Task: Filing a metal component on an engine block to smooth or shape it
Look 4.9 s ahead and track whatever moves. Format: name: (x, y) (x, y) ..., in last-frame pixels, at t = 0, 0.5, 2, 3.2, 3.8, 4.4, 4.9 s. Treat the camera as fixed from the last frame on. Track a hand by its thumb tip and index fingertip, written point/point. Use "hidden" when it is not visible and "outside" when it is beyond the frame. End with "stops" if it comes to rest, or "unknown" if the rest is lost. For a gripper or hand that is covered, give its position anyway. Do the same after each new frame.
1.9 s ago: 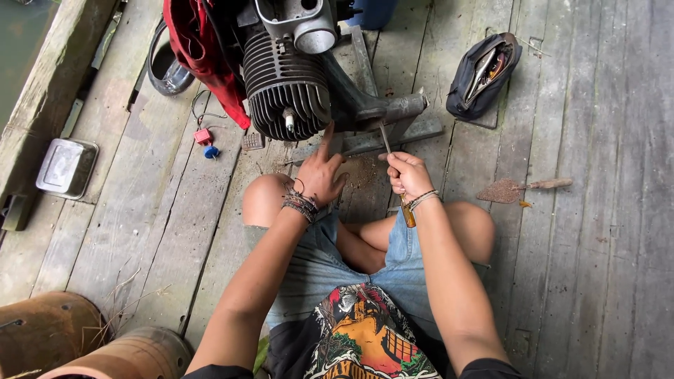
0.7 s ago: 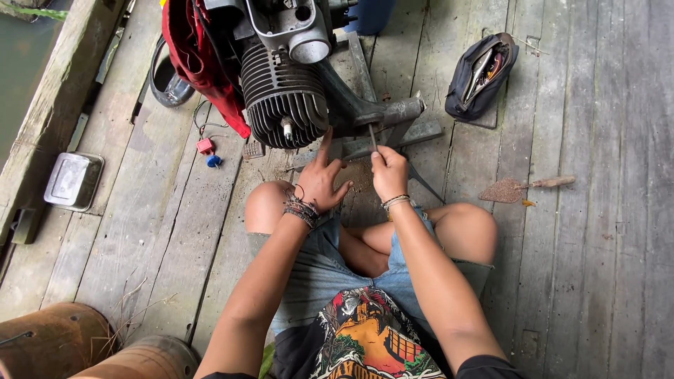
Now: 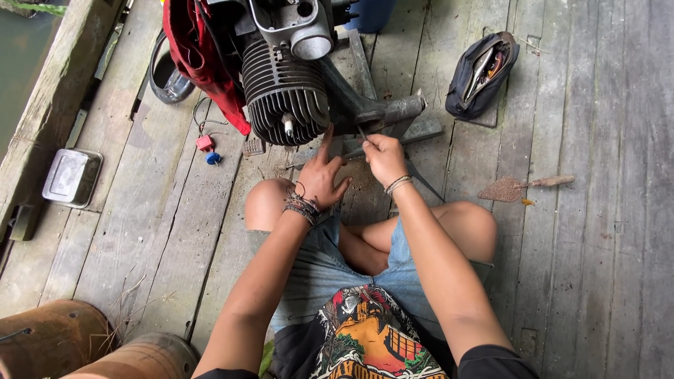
thin metal file with yellow handle: (364, 137) (373, 144) (367, 135) (363, 139) (367, 142) (378, 145) (394, 144)
right hand: (365, 144)/(360, 141) (374, 149)/(369, 144) (371, 142)/(369, 136) (367, 147)/(362, 143) (368, 149)/(365, 145) (382, 153)/(374, 150) (399, 150)/(397, 146)

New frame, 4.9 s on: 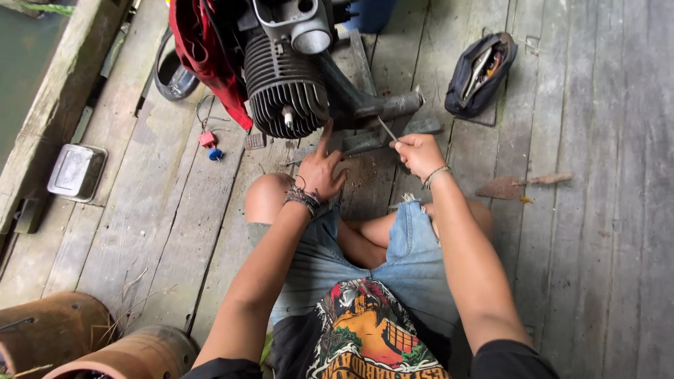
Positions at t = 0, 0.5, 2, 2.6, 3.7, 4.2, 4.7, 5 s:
thin metal file with yellow handle: (394, 138) (374, 136) (373, 131) (373, 137) (362, 132) (373, 137) (366, 131) (372, 137)
right hand: (399, 144)/(397, 141) (377, 141)/(377, 138) (376, 137)/(376, 140) (376, 143)/(376, 147) (364, 135)/(363, 141) (377, 142)/(374, 148) (367, 136)/(366, 143) (374, 141)/(372, 149)

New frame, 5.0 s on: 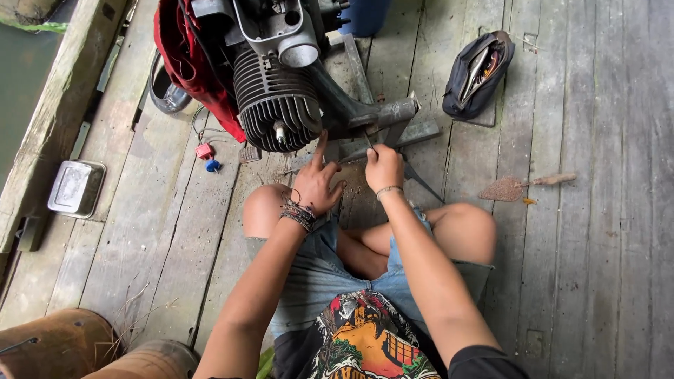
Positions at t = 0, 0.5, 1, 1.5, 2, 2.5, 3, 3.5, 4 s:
right hand: (373, 150)/(372, 158) (374, 146)/(371, 144) (383, 145)/(382, 143) (379, 152)/(378, 152) (385, 158)/(383, 160) (377, 146)/(377, 148) (369, 146)/(367, 146) (372, 150)/(371, 149) (381, 149)/(378, 149)

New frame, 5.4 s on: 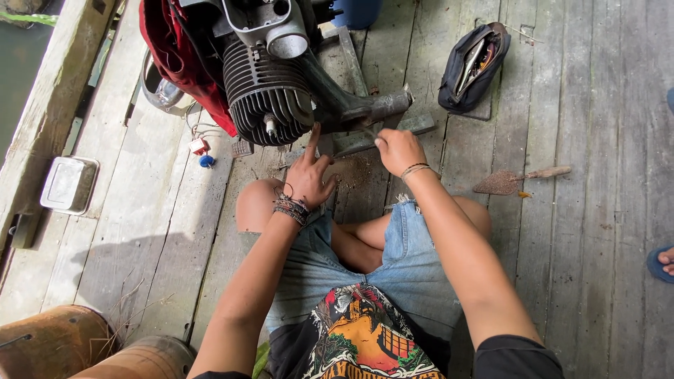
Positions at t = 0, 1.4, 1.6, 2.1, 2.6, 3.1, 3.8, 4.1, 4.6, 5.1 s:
thin metal file with yellow handle: (375, 136) (365, 138) (368, 140) (367, 140) (361, 143) (359, 140) (375, 140) (371, 147) (366, 139) (372, 149)
right hand: (380, 142)/(378, 140) (367, 144)/(367, 144) (374, 145)/(373, 145) (371, 147)/(370, 143) (364, 148)/(363, 147) (361, 145)/(362, 147) (380, 149)/(379, 146) (373, 154)/(373, 151) (368, 145)/(370, 143) (375, 156)/(376, 154)

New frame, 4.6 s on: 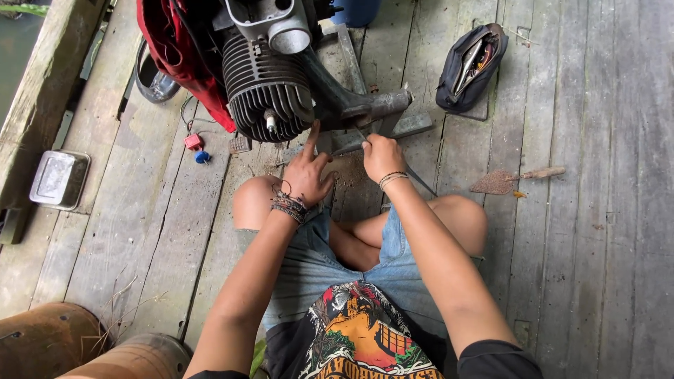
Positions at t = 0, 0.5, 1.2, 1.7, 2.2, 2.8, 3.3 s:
thin metal file with yellow handle: (364, 138) (371, 148) (356, 136) (352, 133) (349, 133) (360, 139) (371, 141)
right hand: (367, 144)/(369, 143) (374, 155)/(374, 154) (358, 140)/(358, 143) (354, 139)/(353, 141) (353, 138)/(351, 139) (362, 146)/(361, 145) (373, 148)/(374, 146)

